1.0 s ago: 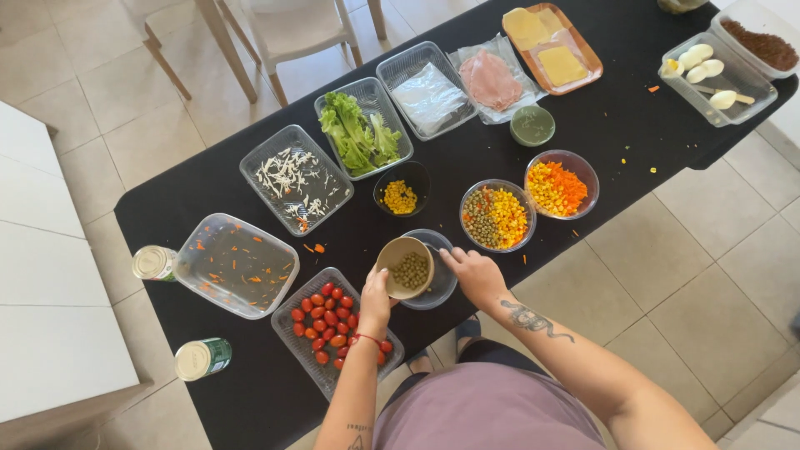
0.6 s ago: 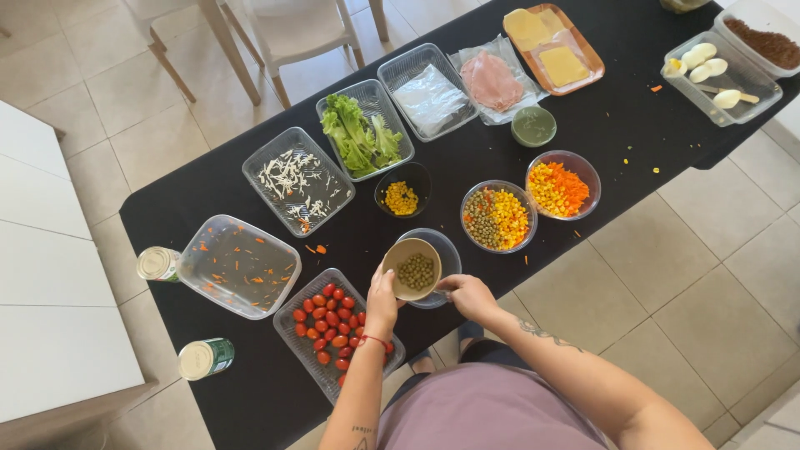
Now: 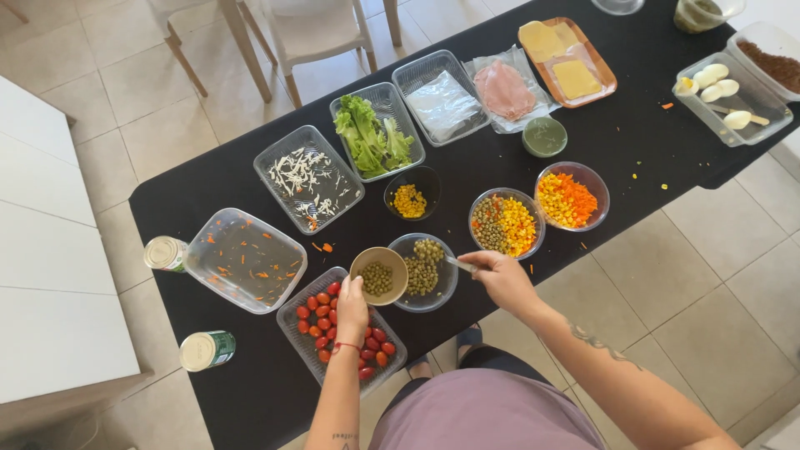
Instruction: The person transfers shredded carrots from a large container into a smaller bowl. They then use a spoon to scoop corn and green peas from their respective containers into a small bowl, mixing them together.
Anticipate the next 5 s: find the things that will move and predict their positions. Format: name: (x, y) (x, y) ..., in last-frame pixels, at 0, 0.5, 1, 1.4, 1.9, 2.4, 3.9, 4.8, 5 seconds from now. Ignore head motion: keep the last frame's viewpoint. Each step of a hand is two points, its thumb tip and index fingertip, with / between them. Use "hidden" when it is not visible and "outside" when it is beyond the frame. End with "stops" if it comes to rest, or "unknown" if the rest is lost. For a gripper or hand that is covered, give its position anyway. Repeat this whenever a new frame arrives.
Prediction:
brown paper cup: (379, 276) (391, 275) (402, 272) (412, 271) (378, 275) (392, 272) (689, 155) (641, 145) (636, 144)
metal spoon: (452, 261) (441, 274) (430, 285) (442, 290) (454, 261) hidden (437, 262) stops
left hand: (360, 277)/(360, 271) (371, 272)/(373, 266) (384, 270)/(379, 261) (389, 270)/(387, 255) (356, 275)/(361, 268) (370, 269)/(372, 262) (561, 180)/(554, 172) (556, 199)/(549, 209) (553, 200)/(545, 209)
right hand: (475, 276)/(458, 259) (469, 272)/(450, 256) (462, 283)/(443, 274) (462, 293)/(444, 286) (481, 276)/(463, 260) (470, 277)/(447, 255) (721, 157)/(707, 151) (643, 144)/(642, 135) (636, 141)/(636, 131)

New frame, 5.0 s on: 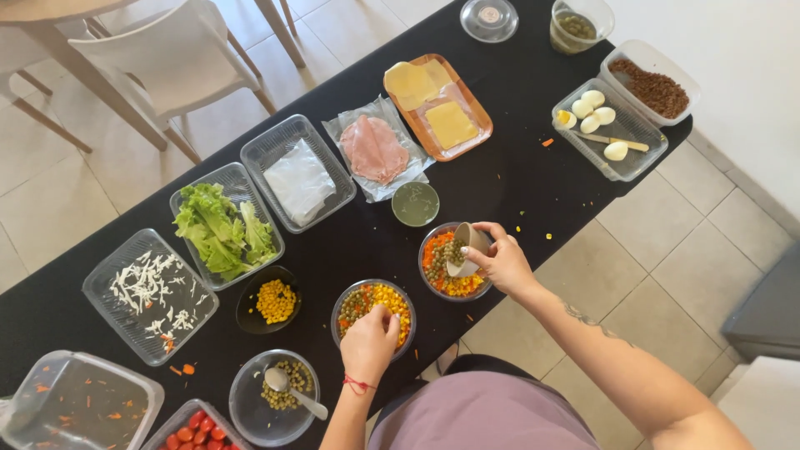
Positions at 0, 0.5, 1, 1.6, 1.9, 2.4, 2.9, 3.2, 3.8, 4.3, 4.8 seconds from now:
brown paper cup: (468, 250) (462, 254) (518, 224) (538, 224) (535, 223) (529, 228) (519, 237) (482, 242) (354, 238) (361, 235) (361, 235)
clear bowl of corn and carrots: (452, 262) (452, 262) (452, 262) (452, 262) (452, 262) (452, 262) (452, 262) (452, 262) (452, 262) (457, 259) (488, 232)
clear bowl of peas, corn and carrots: (370, 315) (370, 315) (370, 315) (370, 315) (370, 315) (370, 315) (370, 315) (370, 315) (370, 315) (376, 318) (436, 289)
left hand: (394, 316)/(388, 326) (394, 318)/(387, 327) (483, 290)/(458, 259) (494, 274)/(470, 236) (477, 287)/(451, 243) (478, 307)/(455, 265) (470, 285)/(454, 255) (453, 296)/(444, 305) (367, 382)/(369, 386) (345, 327)/(331, 309) (415, 304)/(404, 287)
right hand: (464, 250)/(470, 230) (452, 274)/(450, 242) (530, 231)/(544, 208) (554, 233)/(565, 211) (552, 230)/(560, 210) (553, 233)/(554, 214) (543, 244)/(541, 220) (503, 249)/(501, 226) (371, 230)/(373, 216) (490, 258)/(492, 246) (518, 196)/(504, 195)

